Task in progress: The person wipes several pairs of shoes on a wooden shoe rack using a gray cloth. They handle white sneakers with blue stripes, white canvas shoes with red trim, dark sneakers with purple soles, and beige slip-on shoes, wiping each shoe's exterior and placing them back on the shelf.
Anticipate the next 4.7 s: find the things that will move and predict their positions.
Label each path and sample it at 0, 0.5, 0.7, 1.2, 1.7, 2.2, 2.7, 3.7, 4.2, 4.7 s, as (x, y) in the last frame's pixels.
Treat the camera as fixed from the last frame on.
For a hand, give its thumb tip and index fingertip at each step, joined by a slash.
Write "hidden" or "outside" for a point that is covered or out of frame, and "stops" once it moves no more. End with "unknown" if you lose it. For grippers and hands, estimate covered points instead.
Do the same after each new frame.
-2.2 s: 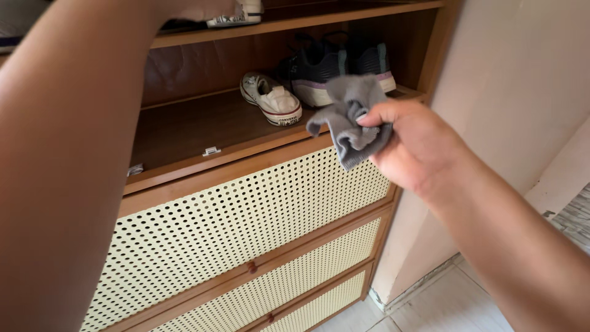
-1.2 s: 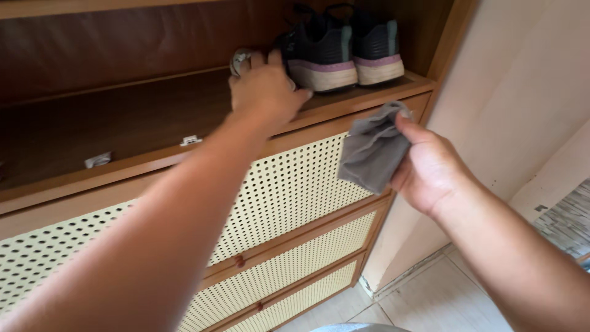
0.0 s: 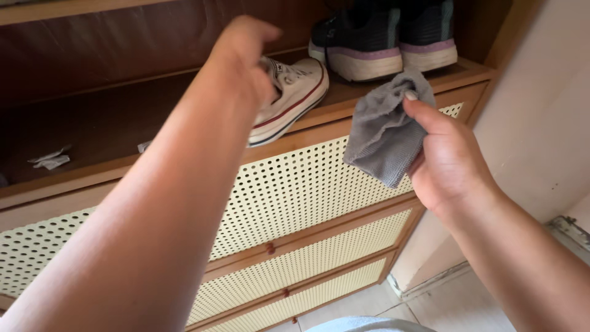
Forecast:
gray cloth: (387, 129) (372, 118) (390, 101) (333, 100) (336, 102) (342, 65) (321, 76) (323, 54) (336, 55) (373, 76)
white canvas shoe with red trim: (288, 97) (306, 93) (304, 99) (302, 123) (306, 120) (308, 117) (309, 120) (314, 122) (285, 119) (300, 122)
left hand: (274, 34)/(274, 50) (300, 44)/(310, 53) (301, 54)/(318, 61) (304, 48)/(333, 63) (294, 54)/(334, 65) (298, 47)/(341, 59) (285, 48)/(343, 61) (307, 67)/(344, 78) (335, 97)/(349, 111) (342, 127)/(352, 137)
right hand: (409, 96)/(391, 95) (398, 93)/(380, 78) (416, 88)/(404, 63) (322, 129)/(319, 89) (326, 132)/(328, 91) (339, 88)/(339, 46) (326, 90)/(321, 61) (329, 64)/(328, 55) (338, 48)/(334, 53) (368, 70)/(360, 60)

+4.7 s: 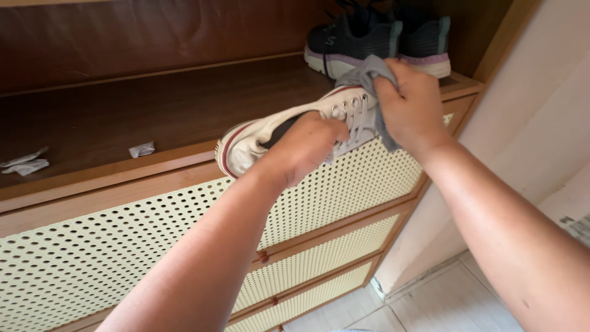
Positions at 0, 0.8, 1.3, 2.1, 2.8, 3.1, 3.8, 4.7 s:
gray cloth: (372, 83) (332, 103) (291, 94) (298, 136) (370, 63) (364, 56) (402, 75) (309, 84)
white canvas shoe with red trim: (300, 127) (301, 112) (295, 117) (286, 122) (319, 138) (317, 149) (335, 148) (274, 149)
left hand: (341, 133)/(349, 141) (291, 57)/(325, 66) (270, 58)/(304, 65) (269, 68)/(303, 80) (292, 79)/(338, 97) (287, 96)/(327, 101) (325, 91)/(352, 110) (291, 65)/(304, 86)
right hand: (369, 77)/(359, 68) (337, 126)/(341, 86) (299, 112)/(296, 82) (306, 157)/(315, 119) (383, 62)/(367, 69) (377, 82)/(375, 49) (404, 62)/(393, 70) (324, 95)/(308, 74)

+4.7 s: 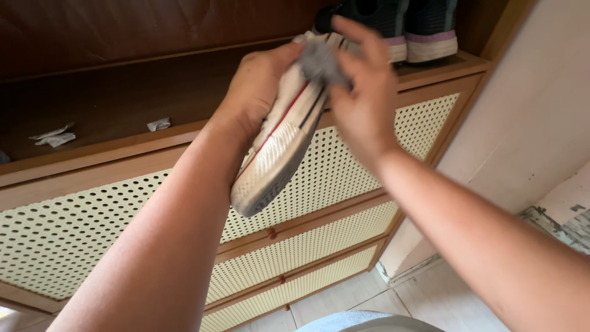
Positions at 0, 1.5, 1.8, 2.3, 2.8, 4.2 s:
gray cloth: (321, 63) (333, 45) (330, 46) (460, 77) (352, 62) outside
white canvas shoe with red trim: (284, 129) (299, 140) (324, 162) (399, 85) (272, 41) outside
left hand: (302, 44)/(316, 66) (319, 46)/(329, 84) (348, 68)/(332, 79) outside outside (526, 107)/(525, 17)
right hand: (335, 75)/(320, 52) (339, 27)/(321, 43) (349, 32)/(332, 43) outside/(426, 20) (388, 37)/(351, 54) (547, 15)/outside

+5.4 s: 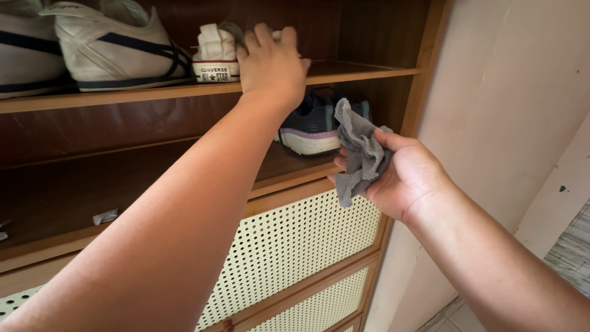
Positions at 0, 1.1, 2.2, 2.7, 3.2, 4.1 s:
gray cloth: (360, 149) (366, 183) (336, 151) (331, 141) (359, 139) (321, 150)
white canvas shoe with red trim: (272, 41) (285, 72) stops
dark sneaker with purple sole: (309, 124) (314, 125) (305, 157) (291, 152) (303, 151) (297, 158)
left hand: (304, 62)/(285, 37) (326, 136)/(302, 106) (280, 117)/(284, 116) (267, 123)/(271, 121) (269, 130)/(260, 136) (290, 115)/(291, 120)
right hand: (381, 133)/(353, 132) (389, 157)/(367, 161) (343, 152)/(326, 142) (338, 143)/(325, 132) (361, 125)/(357, 124) (325, 171)/(314, 154)

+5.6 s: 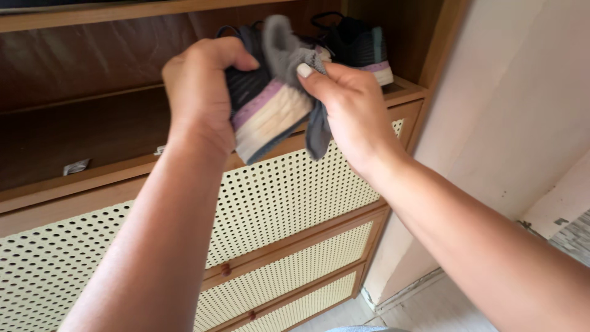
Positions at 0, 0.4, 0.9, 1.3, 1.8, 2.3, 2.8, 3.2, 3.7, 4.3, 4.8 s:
gray cloth: (300, 74) (307, 70) (312, 54) (308, 60) (408, 31) (335, 106) (323, 83) (322, 57) (309, 84) (318, 72) (268, 119)
dark sneaker with purple sole: (265, 97) (266, 97) (281, 90) (283, 112) (309, 68) (234, 98) (264, 105) (255, 106) (241, 113) stops
left hand: (241, 52)/(244, 54) (243, 58)/(244, 59) (266, 50)/(264, 56) (282, 2)/(286, 16) outside (336, 60)/(325, 49) (298, 77)/(281, 40) (272, 102)/(247, 64) (255, 103)/(252, 100) (257, 103)/(256, 92) (252, 90)/(226, 82)
right hand: (304, 72)/(286, 82) (332, 87)/(314, 66) (320, 75)/(310, 72) (282, 152)/(321, 80) (388, 56)/(386, 3) (338, 124)/(335, 95) (334, 104)/(329, 83) (321, 63)/(316, 62) (313, 100)/(312, 70) (328, 84)/(323, 81) (279, 146)/(264, 136)

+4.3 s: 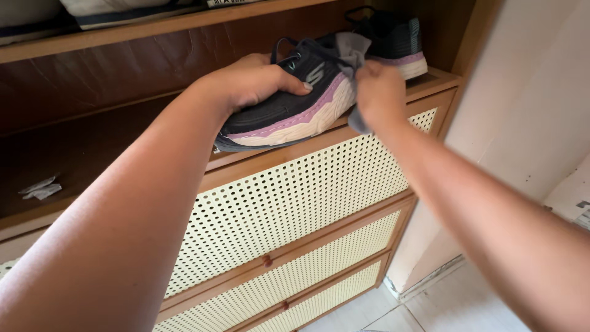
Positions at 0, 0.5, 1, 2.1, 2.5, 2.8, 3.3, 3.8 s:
gray cloth: (353, 60) (319, 106) (321, 103) (410, 102) (461, 107) (362, 90) (383, 73) (386, 74)
dark sneaker with purple sole: (293, 100) (285, 102) (296, 83) (309, 92) (313, 96) (261, 100) (273, 105) (341, 106)
left hand: (306, 92)/(298, 83) (293, 81)/(264, 76) (301, 111)/(273, 82) (279, 72)/(263, 73) (305, 52)/(284, 39) (337, 52)/(322, 35) (345, 54)/(329, 35) (338, 51)/(323, 41)
right hand: (364, 70)/(357, 69) (332, 131)/(314, 123) (323, 138)/(326, 113) (435, 99)/(416, 91) (502, 72)/(477, 62) (374, 83)/(380, 72) (415, 77)/(414, 73) (409, 95)/(412, 88)

